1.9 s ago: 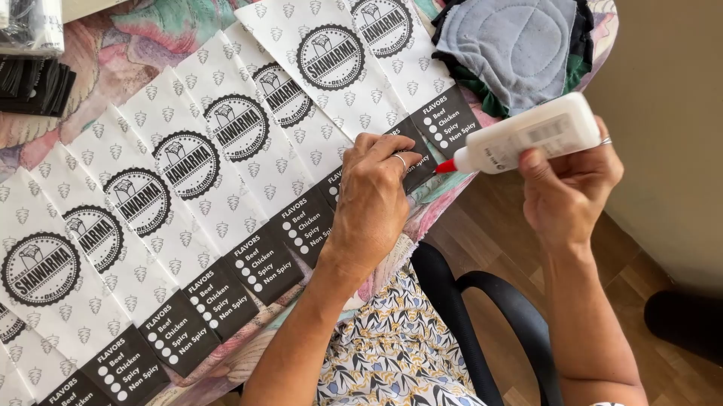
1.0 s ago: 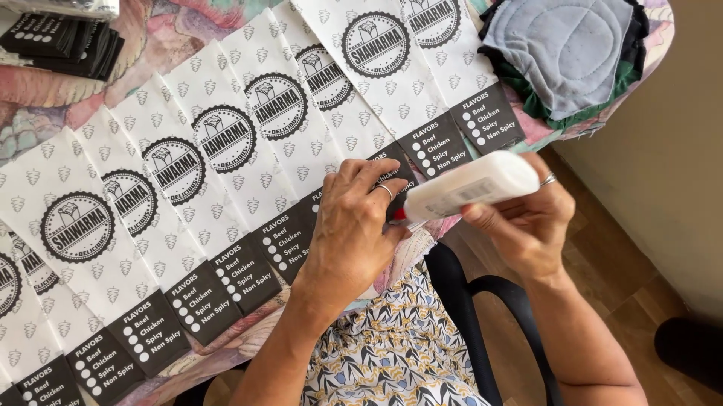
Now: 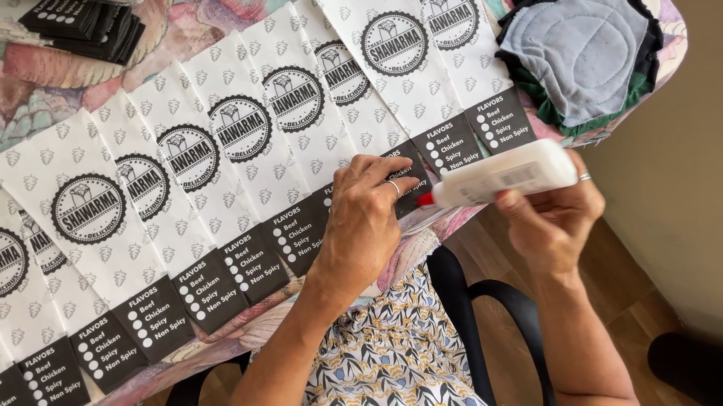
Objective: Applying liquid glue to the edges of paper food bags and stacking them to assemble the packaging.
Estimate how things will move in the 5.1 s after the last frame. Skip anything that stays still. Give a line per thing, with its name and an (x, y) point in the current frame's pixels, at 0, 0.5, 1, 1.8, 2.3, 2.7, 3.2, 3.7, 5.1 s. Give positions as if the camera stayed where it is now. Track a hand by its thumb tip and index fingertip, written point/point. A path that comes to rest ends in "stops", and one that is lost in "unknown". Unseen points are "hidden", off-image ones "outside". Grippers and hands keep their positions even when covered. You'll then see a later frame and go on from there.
white glue bottle with red tip: (504, 177) (502, 179) (405, 215) (436, 200) (453, 202) (371, 228) (421, 212) (399, 218) (374, 229)
left hand: (390, 198)/(413, 177) (360, 221)/(352, 205) (360, 257)/(347, 203) (334, 226)/(347, 204) (305, 248)/(300, 235) (312, 282)/(295, 240) (306, 260)/(296, 243) (286, 259)/(293, 241) (269, 290)/(250, 273)
right hand: (502, 196)/(530, 155) (509, 195)/(533, 158) (411, 242)/(442, 225) (440, 223)/(462, 181) (461, 223)/(480, 180) (379, 253)/(394, 241) (426, 239)/(453, 186) (405, 240)/(421, 201) (381, 249)/(403, 230)

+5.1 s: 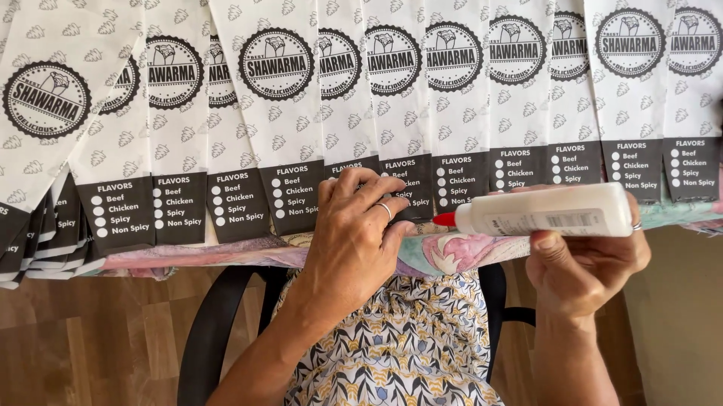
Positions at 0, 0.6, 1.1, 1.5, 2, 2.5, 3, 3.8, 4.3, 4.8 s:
white glue bottle with red tip: (542, 212) (496, 213) (516, 201) (428, 203) (486, 197) (419, 207) (486, 192) (398, 191) (349, 198) (403, 199)
left hand: (410, 225)/(404, 200) (388, 210)/(401, 200) (349, 218)/(348, 203) (345, 240)/(350, 198) (352, 225)/(350, 202) (316, 225)/(346, 200) (292, 208)/(281, 197) (277, 221)/(273, 198) (270, 248)/(273, 197) (273, 226)/(273, 200)
right hand: (548, 233)/(572, 226) (496, 235)/(520, 216) (519, 228)/(573, 220) (429, 231)/(457, 198) (490, 222)/(530, 176) (419, 234)/(443, 201) (490, 211)/(529, 207) (402, 217)/(430, 183) (349, 224)/(374, 182) (406, 222)/(437, 179)

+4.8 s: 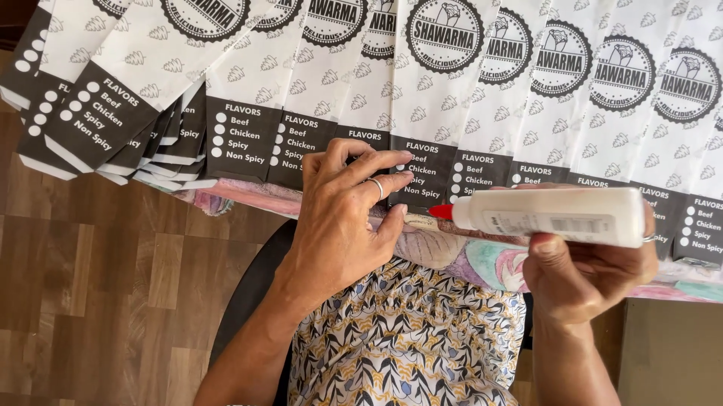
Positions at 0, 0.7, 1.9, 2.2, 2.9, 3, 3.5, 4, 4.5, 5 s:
white glue bottle with red tip: (547, 214) (575, 219) (508, 186) (495, 191) (483, 187) (475, 187) (467, 196) (495, 201) (429, 175) (345, 156)
left hand: (402, 204)/(411, 178) (388, 196)/(419, 177) (351, 202)/(352, 172) (356, 210)/(353, 178) (362, 209)/(354, 176) (361, 206)/(355, 176) (352, 197)/(352, 180) (321, 197)/(356, 179) (287, 187)/(280, 163) (274, 211)/(268, 169)
right hand: (545, 239)/(597, 205) (576, 245)/(625, 245) (512, 212)/(564, 209) (496, 218)/(546, 183) (486, 214)/(523, 183) (476, 214)/(507, 192) (465, 222)/(491, 207) (494, 223)/(572, 197) (425, 204)/(461, 182) (338, 185)/(371, 166)

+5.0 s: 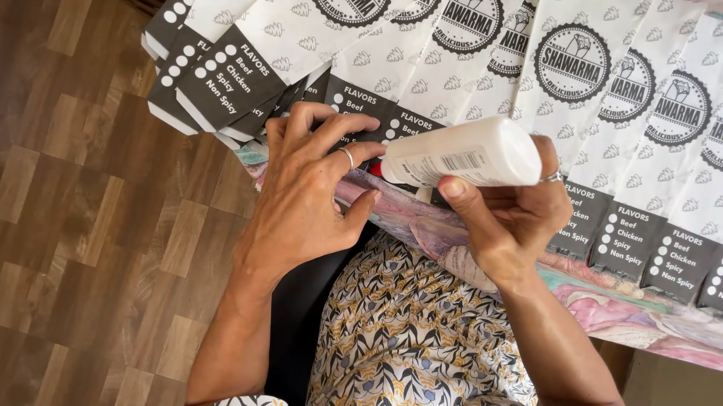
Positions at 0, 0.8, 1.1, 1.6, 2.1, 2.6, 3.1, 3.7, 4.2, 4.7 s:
white glue bottle with red tip: (460, 156) (515, 188) (487, 174) (478, 174) (524, 178) (442, 142) (471, 142) (466, 147) (449, 144) outside
left hand: (373, 195)/(380, 153) (396, 183)/(384, 163) (373, 173)/(388, 165) (364, 170)/(387, 157) (331, 132)/(325, 128) (322, 171)/(326, 134) (330, 159)/(327, 136) (322, 148)/(331, 134) (312, 144)/(332, 131) unknown
right hand: (449, 182)/(481, 170) (503, 209)/(536, 216) (475, 196)/(523, 178) (470, 200)/(511, 172) (516, 196)/(551, 203) (430, 170)/(466, 153) (467, 170)/(507, 142) (459, 172)/(513, 148) (439, 170)/(479, 162) outside

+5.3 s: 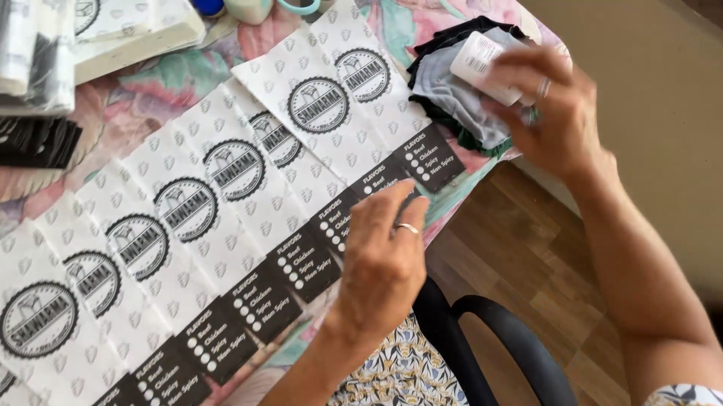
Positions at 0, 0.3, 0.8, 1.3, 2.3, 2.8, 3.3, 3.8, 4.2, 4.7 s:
left hand: (427, 215)/(420, 199) (442, 190)/(439, 174) (435, 185)/(434, 187) (432, 180)/(426, 186) (436, 190)/(428, 171) (446, 178)/(432, 166) (428, 194)/(433, 165) (402, 216)/(400, 198) (401, 221)/(400, 216) (395, 219)/(394, 220)
right hand: (484, 92)/(487, 76) (466, 179)/(454, 160) (460, 164)/(458, 163) (449, 158)/(459, 160) (453, 146)/(458, 139) (452, 148)/(457, 142) (439, 165)/(457, 143) (463, 168)/(443, 156) (430, 213)/(421, 203) (426, 199)/(427, 204)

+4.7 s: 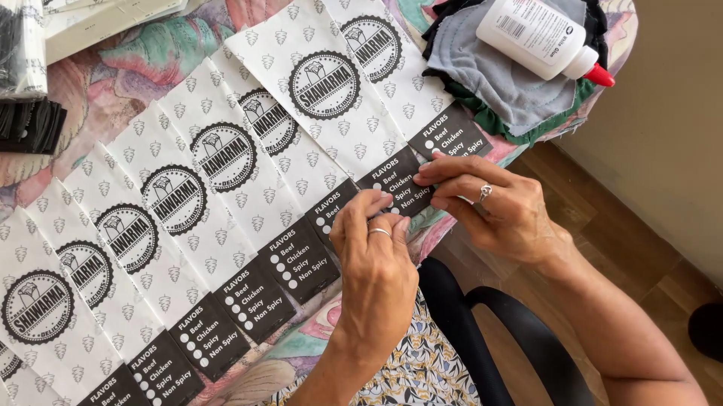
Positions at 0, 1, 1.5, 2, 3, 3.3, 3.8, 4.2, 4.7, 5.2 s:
shawarma paper bag: (294, 153) (294, 153) (294, 153) (294, 153) (293, 153) (295, 156) (293, 153) (292, 156) (284, 162) (278, 155)
left hand: (401, 216)/(401, 218) (394, 217)/(389, 204) (391, 223)/(394, 205) (376, 257)/(368, 236) (350, 258)/(349, 256) (350, 251)/(342, 258) (346, 258)/(342, 243) (352, 256)/(344, 232) (350, 269)/(347, 250) (325, 305)/(301, 288)
right hand: (437, 196)/(438, 201) (421, 181)/(420, 180) (424, 181)/(416, 177) (427, 194)/(400, 183) (393, 238)/(382, 239) (372, 232)/(379, 239) (368, 223)/(365, 222) (375, 219)/(365, 224) (378, 231)/(351, 231) (337, 291)/(319, 279)

